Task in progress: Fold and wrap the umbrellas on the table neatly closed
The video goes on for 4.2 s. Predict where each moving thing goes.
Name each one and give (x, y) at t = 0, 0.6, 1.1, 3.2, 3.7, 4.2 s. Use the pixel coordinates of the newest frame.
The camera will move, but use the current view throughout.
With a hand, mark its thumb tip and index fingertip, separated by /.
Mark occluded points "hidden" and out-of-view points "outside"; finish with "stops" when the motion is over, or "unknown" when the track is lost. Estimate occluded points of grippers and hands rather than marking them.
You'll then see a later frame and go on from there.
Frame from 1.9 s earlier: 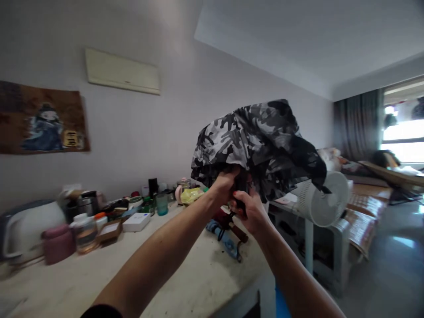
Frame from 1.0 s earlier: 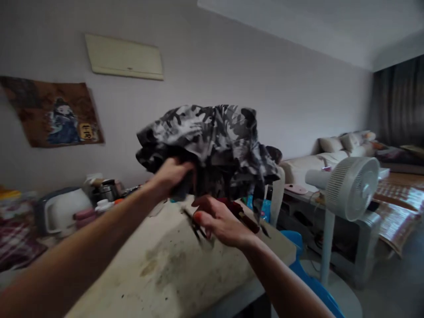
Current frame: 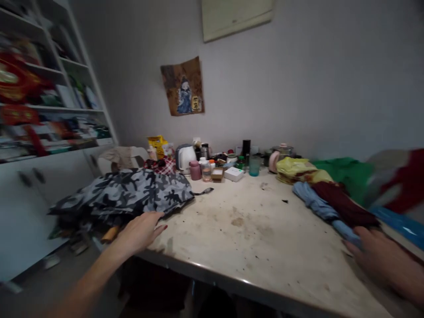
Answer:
light blue umbrella: (319, 206) (319, 199) (272, 176) (284, 139) (320, 102) (350, 89)
left hand: (161, 224)/(161, 217) (261, 226)/(261, 227) (268, 178)/(262, 195) unknown

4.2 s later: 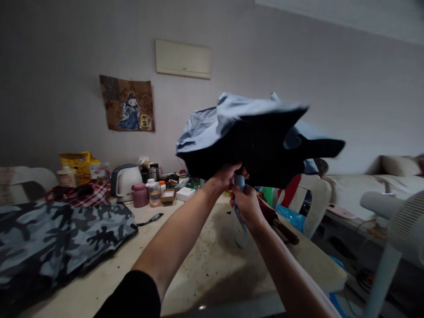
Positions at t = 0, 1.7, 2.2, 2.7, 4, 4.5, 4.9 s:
light blue umbrella: (248, 140) (149, 144) outside (104, 203) stops
burgundy umbrella: (270, 214) (270, 214) (270, 214) (244, 209) (197, 189) (215, 168) (210, 179)
left hand: (240, 163)/(241, 166) (144, 166)/(141, 166) (3, 281)/outside (146, 250)/(151, 242) (190, 199)/(185, 213) (188, 200)/(195, 205) (210, 208)/(210, 214)
right hand: (231, 186)/(233, 190) (249, 201)/(249, 202) unknown

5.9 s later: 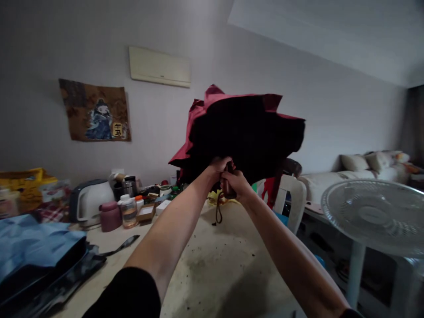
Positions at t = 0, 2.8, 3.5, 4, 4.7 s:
burgundy umbrella: (235, 137) (185, 209) (179, 228) (180, 231) (182, 233)
left hand: (232, 158)/(232, 160) (190, 233)/(190, 229) (190, 246)/(190, 247) (163, 235)/(161, 232) (181, 241)/(184, 239)

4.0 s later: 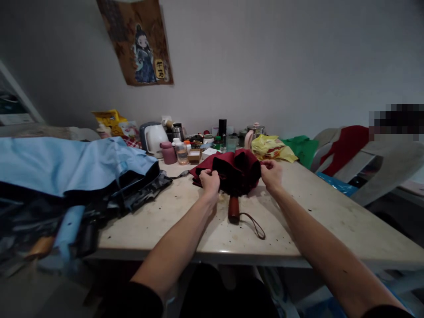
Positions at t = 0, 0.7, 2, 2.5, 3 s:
burgundy umbrella: (230, 172) (237, 173) (230, 152) (262, 152) (255, 144)
left hand: (214, 172)/(212, 170) (232, 180)/(234, 179) (237, 181)/(234, 178) (250, 186)/(238, 173) (254, 186)/(250, 187)

